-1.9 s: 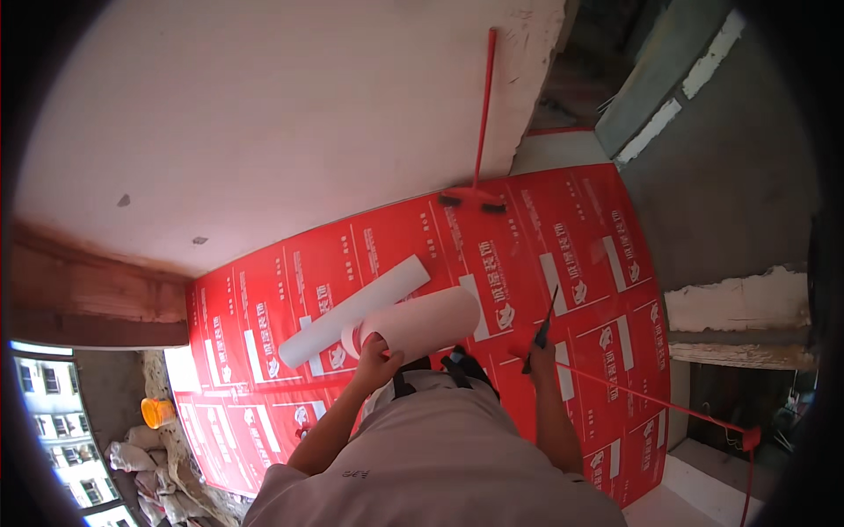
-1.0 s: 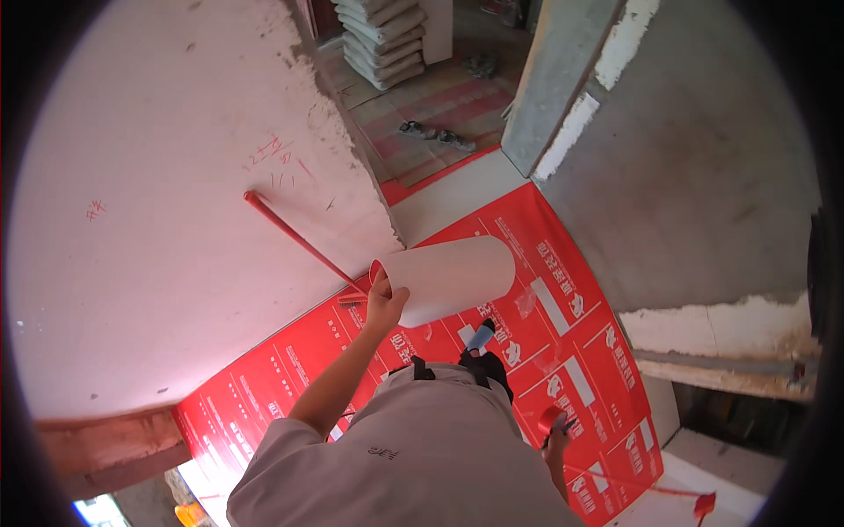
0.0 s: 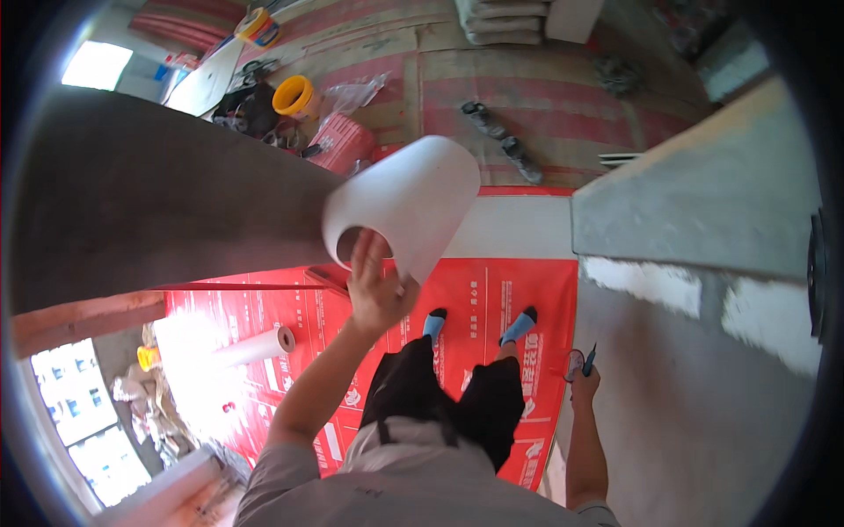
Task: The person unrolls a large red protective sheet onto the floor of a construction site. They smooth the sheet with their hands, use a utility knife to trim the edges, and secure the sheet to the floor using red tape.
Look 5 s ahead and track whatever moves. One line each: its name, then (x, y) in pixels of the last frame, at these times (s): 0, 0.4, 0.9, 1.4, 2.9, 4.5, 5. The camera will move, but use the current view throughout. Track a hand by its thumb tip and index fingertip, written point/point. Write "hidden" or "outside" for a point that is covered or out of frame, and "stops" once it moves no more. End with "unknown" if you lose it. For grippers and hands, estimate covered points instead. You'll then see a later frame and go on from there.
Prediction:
red protective sheet with white backing: (409, 200) (477, 237) (485, 238) (480, 232) (500, 232) (468, 182) (462, 201)
blue and black utility knife: (589, 360) (566, 289) (562, 317) (562, 236) (546, 294) stops
roll of red tape: (571, 365) (554, 294) (547, 319) (539, 308) stops
left hand: (408, 276)/(402, 273) (505, 285)/(504, 281) (468, 274)/(471, 258) (439, 252)/(426, 229) (503, 206)/(502, 196) (438, 232)/(436, 228) (441, 263)/(436, 268)
right hand: (578, 368)/(578, 369) (559, 296)/(560, 296) (554, 320)/(557, 323) (558, 244)/(563, 238) (572, 268)/(571, 267) (553, 230)/(553, 227) (526, 247)/(525, 249)

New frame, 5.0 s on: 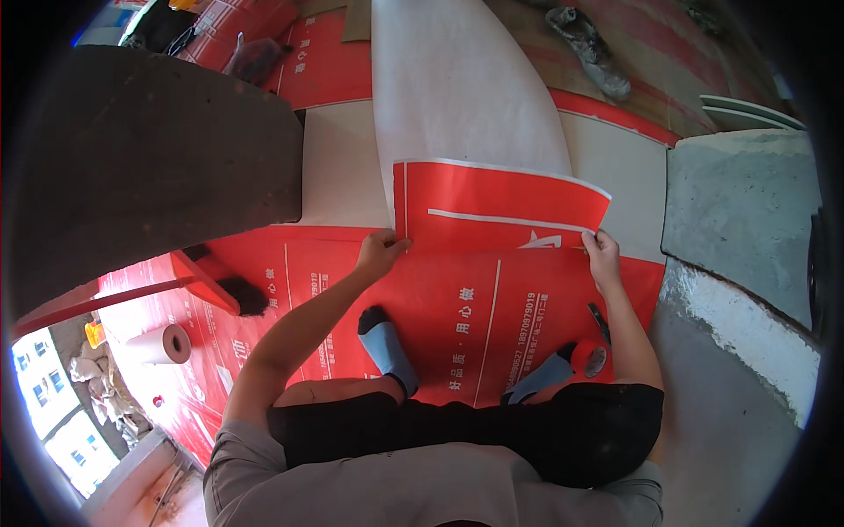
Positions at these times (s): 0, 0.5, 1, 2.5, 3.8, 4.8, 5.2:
red protective sheet with white backing: (468, 119) (470, 124) (473, 128) (472, 125) (475, 117) (481, 131) (482, 133)
blue and black utility knife: (599, 321) (599, 321) hidden hidden (614, 255) (604, 271) (571, 276)
left hand: (411, 242)/(401, 251) (408, 256)/(395, 262) (485, 268)/(502, 256) (517, 234)/(534, 228) (577, 216)/(551, 206) (581, 226)/(555, 214) (581, 225)/(558, 212)
right hand: (588, 234)/(583, 237) (574, 218)/(579, 227) (570, 220)/(574, 222) (569, 271)/(591, 239) (611, 257)/(613, 244) (598, 268)/(602, 259) (553, 272)/(559, 258)

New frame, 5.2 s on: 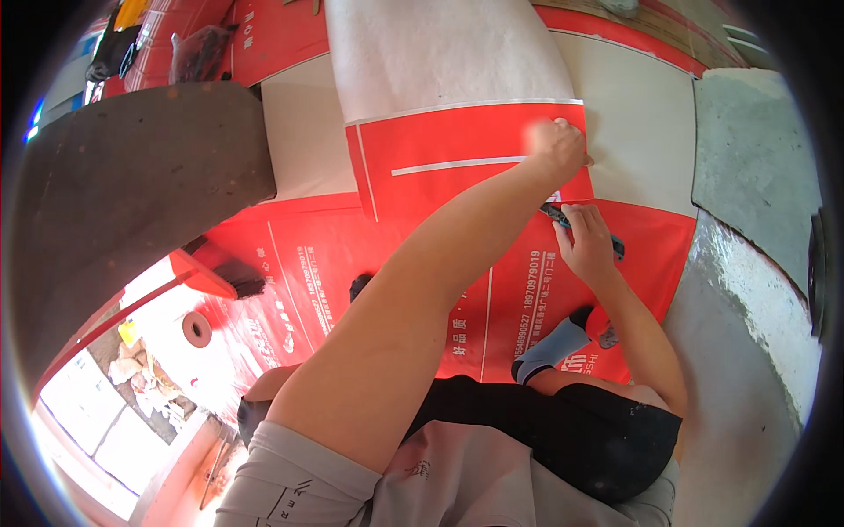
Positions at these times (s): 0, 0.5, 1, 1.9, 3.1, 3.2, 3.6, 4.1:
red protective sheet with white backing: (451, 69) (429, 79) (423, 52) (423, 52) (431, 63) (396, 63) (372, 67) (385, 66)
blue and black utility knife: (580, 229) (549, 243) (343, 305) (528, 281) stops
small red and white sheet offcut: hidden hidden (494, 166) (420, 174) hidden hidden hidden hidden
left hand: (591, 166)/(563, 151) (599, 167)/(577, 147) (602, 178)/(589, 146) (522, 183)/(518, 170) (517, 237)/(548, 170) (504, 228)/(529, 163) (484, 199)/(489, 142) (492, 198)/(495, 141)
right hand: (559, 225)/(564, 208) (485, 266)/(474, 249) (356, 310)/(350, 297) (636, 153)/(639, 154) (524, 202)/(525, 158) (510, 210)/(506, 171) (605, 108)/(630, 75) (654, 143)/(683, 126)

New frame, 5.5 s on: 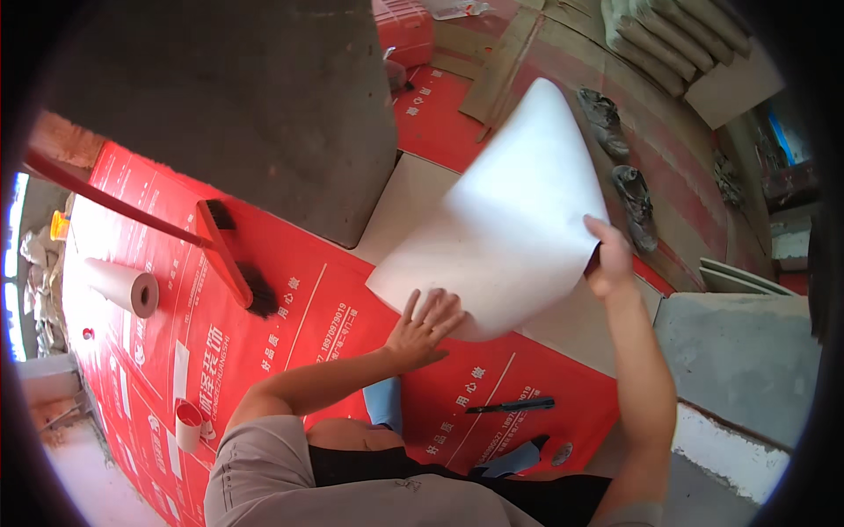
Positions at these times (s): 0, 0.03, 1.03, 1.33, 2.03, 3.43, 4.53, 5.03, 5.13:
red protective sheet with white backing: (508, 224) (515, 225) (670, 383) (604, 414) hidden hidden hidden hidden hidden
left hand: (451, 357)/(464, 311) (452, 348)/(461, 302) (576, 401)/(602, 381) (502, 388)/(521, 390) (597, 372)/(614, 352) (596, 297)/(607, 262) (433, 184)/(414, 151) (406, 255)/(385, 224) (426, 255)/(409, 219)

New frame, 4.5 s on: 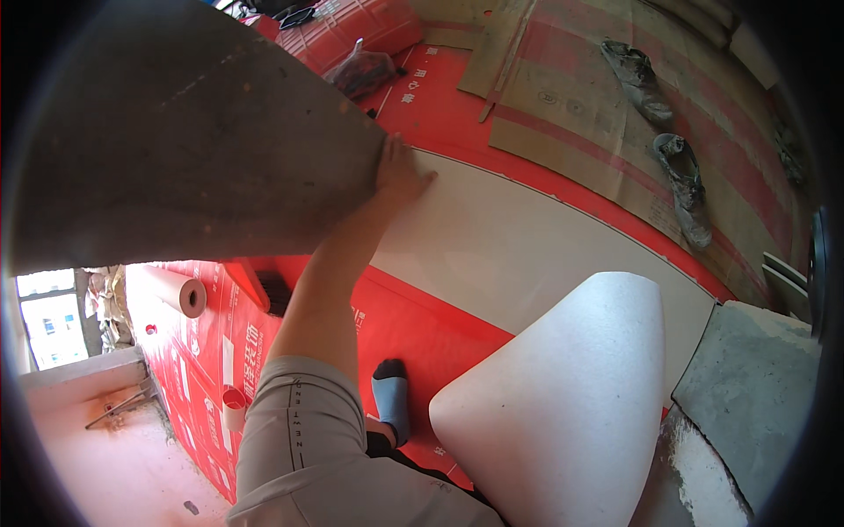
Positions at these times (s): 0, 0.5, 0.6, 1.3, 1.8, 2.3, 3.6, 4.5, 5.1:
red protective sheet with white backing: hidden hidden hidden hidden (580, 443) (514, 331) (462, 287) (548, 294) (553, 288)
left hand: (436, 176)/(412, 143) (413, 255)/(391, 223) (431, 255)/(412, 218) (405, 317)/(386, 273) (484, 437)/(496, 391) (512, 431)/(485, 344) (345, 162)/(377, 147) (485, 252)/(497, 225) (426, 247)/(417, 202)

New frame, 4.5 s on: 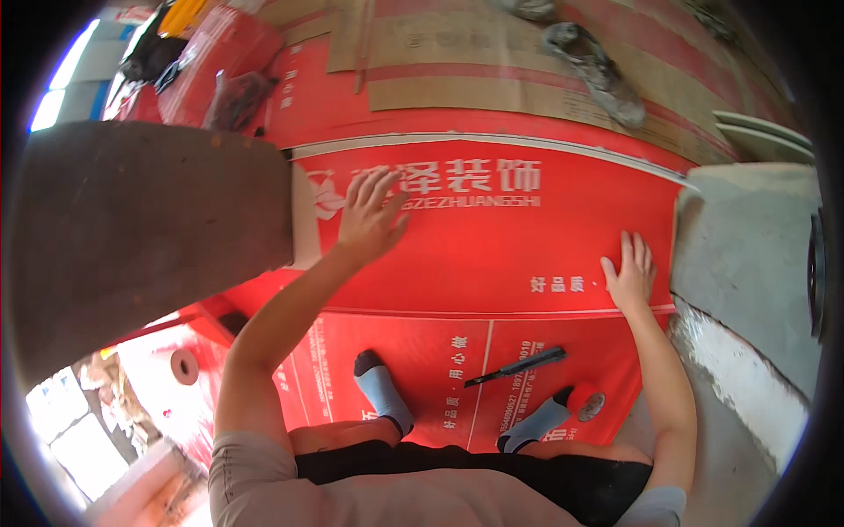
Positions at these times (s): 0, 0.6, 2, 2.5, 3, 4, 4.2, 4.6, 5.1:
red protective sheet with white backing: (488, 231) (494, 223) (471, 232) (473, 227) (481, 223) (483, 217) (483, 215) (491, 217) (486, 223)
left hand: (405, 214)/(405, 182) (356, 232)/(330, 193) (404, 288)/(396, 249) (405, 283)/(398, 244) unknown
right hand: (609, 263)/(629, 234) (593, 267)/(613, 237) (598, 283)/(621, 257) (584, 308)/(623, 259) (576, 305)/(619, 258) unknown

